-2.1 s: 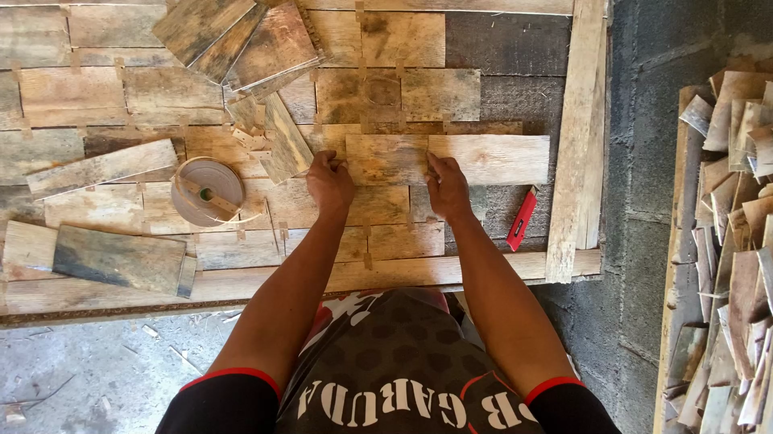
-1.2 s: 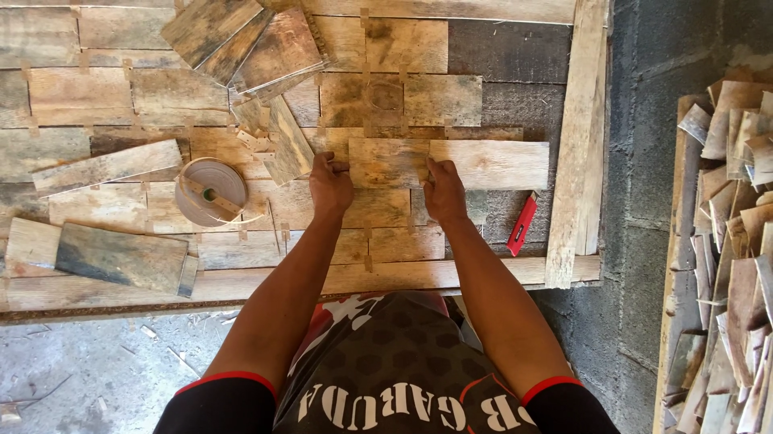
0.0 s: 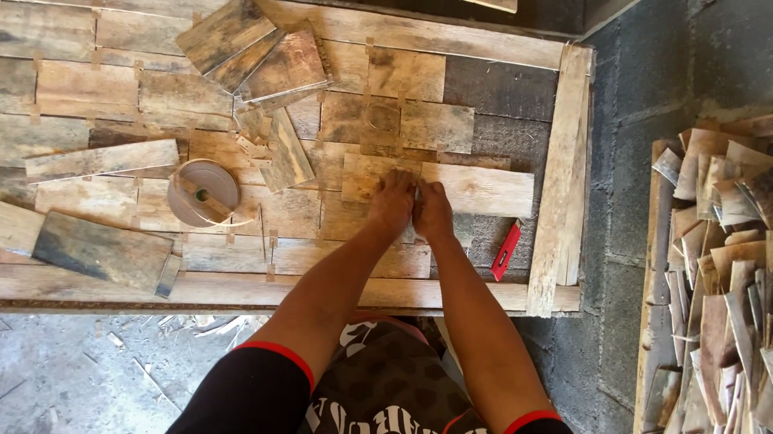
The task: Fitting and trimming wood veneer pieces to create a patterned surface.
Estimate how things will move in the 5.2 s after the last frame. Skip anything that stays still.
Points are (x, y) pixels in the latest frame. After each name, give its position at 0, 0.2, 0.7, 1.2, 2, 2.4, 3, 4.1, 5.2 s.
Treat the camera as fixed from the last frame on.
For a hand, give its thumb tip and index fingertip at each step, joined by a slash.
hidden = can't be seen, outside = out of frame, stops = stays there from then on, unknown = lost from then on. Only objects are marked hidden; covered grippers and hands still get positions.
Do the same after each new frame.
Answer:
red utility knife: (506, 250) (506, 250) (510, 239) (514, 243) (430, 195) (424, 191) (423, 191) (424, 223) (423, 237)
right hand: (419, 200)/(418, 180) (453, 206)/(464, 190) (497, 247)/(521, 245) (501, 254)/(520, 250) (426, 209)/(434, 182) (425, 201)/(431, 178) (430, 200)/(431, 175) (424, 244)/(427, 218) (422, 255)/(427, 229)

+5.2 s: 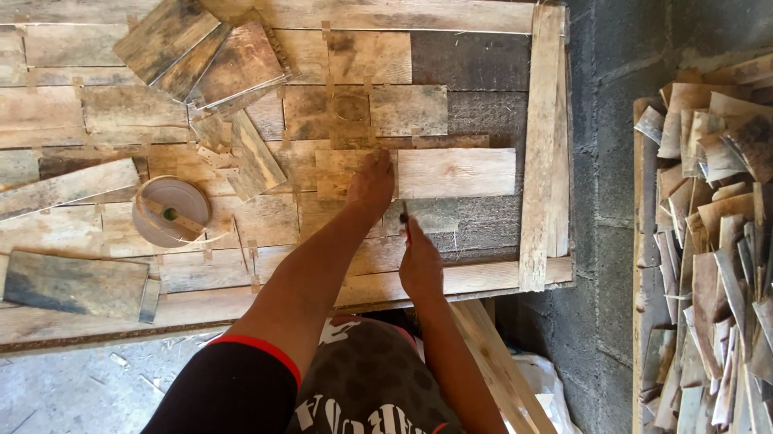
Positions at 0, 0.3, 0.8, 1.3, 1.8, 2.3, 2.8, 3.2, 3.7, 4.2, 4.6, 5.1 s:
red utility knife: (406, 228) (404, 182) (399, 177) (400, 172) (400, 196) (400, 219) (401, 215) (400, 221) (399, 226) (407, 198) (398, 180) (397, 174)
right hand: (407, 245)/(410, 218) (404, 198)/(411, 170) (404, 190)/(405, 164) (408, 186)/(404, 163) (409, 212)/(403, 188) (410, 241)/(403, 213) (406, 244)/(405, 214) (403, 247)/(407, 215) (404, 251)/(404, 219) (405, 219)/(409, 187) (401, 194)/(405, 169) (402, 187)/(402, 163)

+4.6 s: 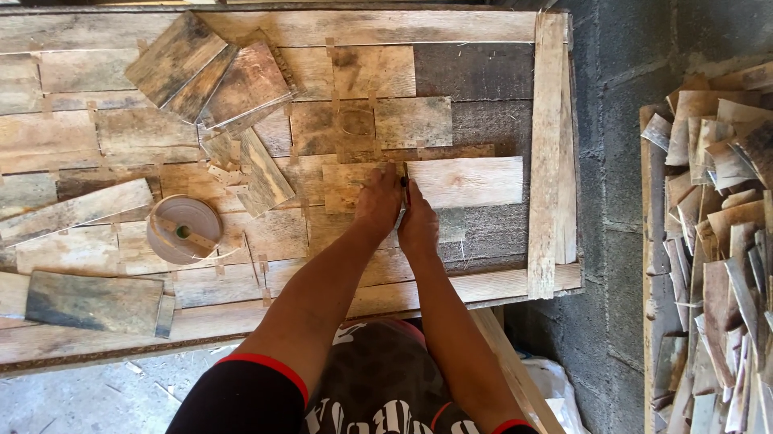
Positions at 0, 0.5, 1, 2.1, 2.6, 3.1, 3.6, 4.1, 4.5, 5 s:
red utility knife: (407, 192) (406, 186) (407, 199) (408, 230) (409, 234) (416, 263) (420, 268) stops
dark-stained rectangular veneer piece: (360, 187) (362, 186) (360, 185) (362, 186) (363, 185) (362, 185) (365, 188) (307, 225) stops
left hand: (390, 202)/(392, 177) (390, 200)/(393, 176) (391, 199)/(393, 175) (388, 203)/(390, 174) (392, 200)/(394, 173) (392, 192)/(393, 174) (397, 195)/(399, 171) (349, 237)/(349, 203) (396, 228)/(404, 198) (393, 226)/(403, 195)
right hand: (410, 205)/(413, 180) (411, 199)/(411, 175) (417, 222)/(411, 192) (414, 256)/(411, 222) (415, 262)/(414, 229) (423, 274)/(426, 258) (429, 261)/(439, 250) (495, 199)/(536, 173) (507, 191)/(535, 174) (535, 174)/(538, 170)

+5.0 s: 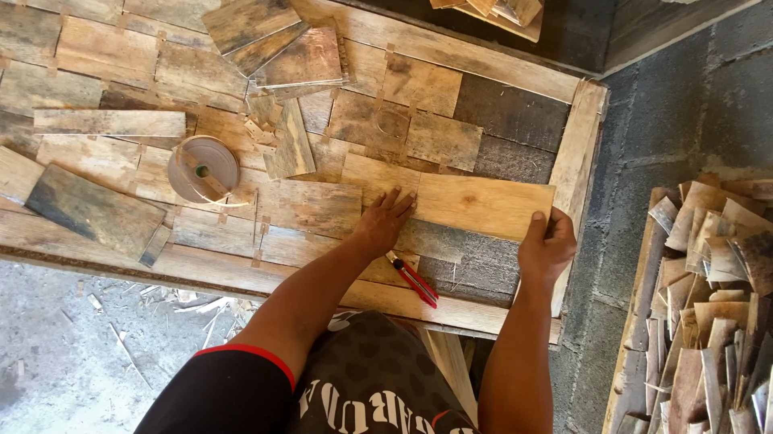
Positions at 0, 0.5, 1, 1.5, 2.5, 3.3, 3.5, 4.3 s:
dark-stained rectangular veneer piece: (319, 209) (319, 209) (319, 209) (319, 209) (319, 209) (318, 202) (319, 203) (337, 203)
pale veneer strip: (483, 206) (483, 223) (483, 223) (483, 223) (483, 223) (477, 220) (477, 223) (436, 215)
light tan rectangular veneer piece: (379, 186) (381, 185) (383, 185) (413, 172) (271, 40) stops
left hand: (396, 228)/(414, 204) (383, 211)/(396, 183) (347, 199)/(347, 173) (351, 189)/(339, 163) (238, 60)/(216, 63) (310, 214)/(272, 194) (306, 215)/(273, 196) (294, 198)/(293, 194)
right hand: (541, 215)/(544, 212) (546, 250)/(570, 250) (410, 218)/(419, 200) (435, 205)/(438, 200) (417, 272)/(427, 259) (455, 246)/(482, 196) (456, 249)/(484, 196) (413, 230)/(437, 186)

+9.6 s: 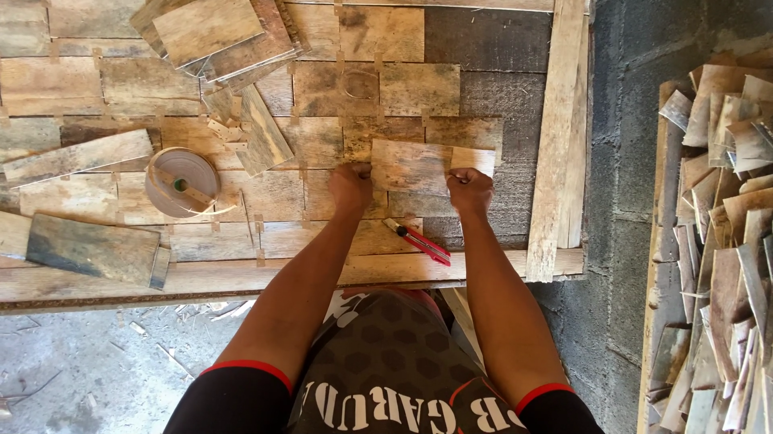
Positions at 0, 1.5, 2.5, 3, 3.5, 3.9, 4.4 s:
red utility knife: (420, 242) (420, 242) (420, 242) (420, 242) (422, 242) (419, 249) (461, 194)
left hand: (368, 178)/(369, 168) (369, 172)/(372, 168) (371, 171)/(369, 167) (427, 189)/(440, 160) (433, 194)/(435, 168) (430, 196)/(426, 181) (435, 195)/(433, 175)
right hand: (447, 176)/(451, 173) (448, 176)/(451, 174) (448, 177)/(450, 174) (446, 178)/(449, 175) (426, 248)/(437, 234) (435, 258)/(442, 251) (458, 225)/(476, 190)

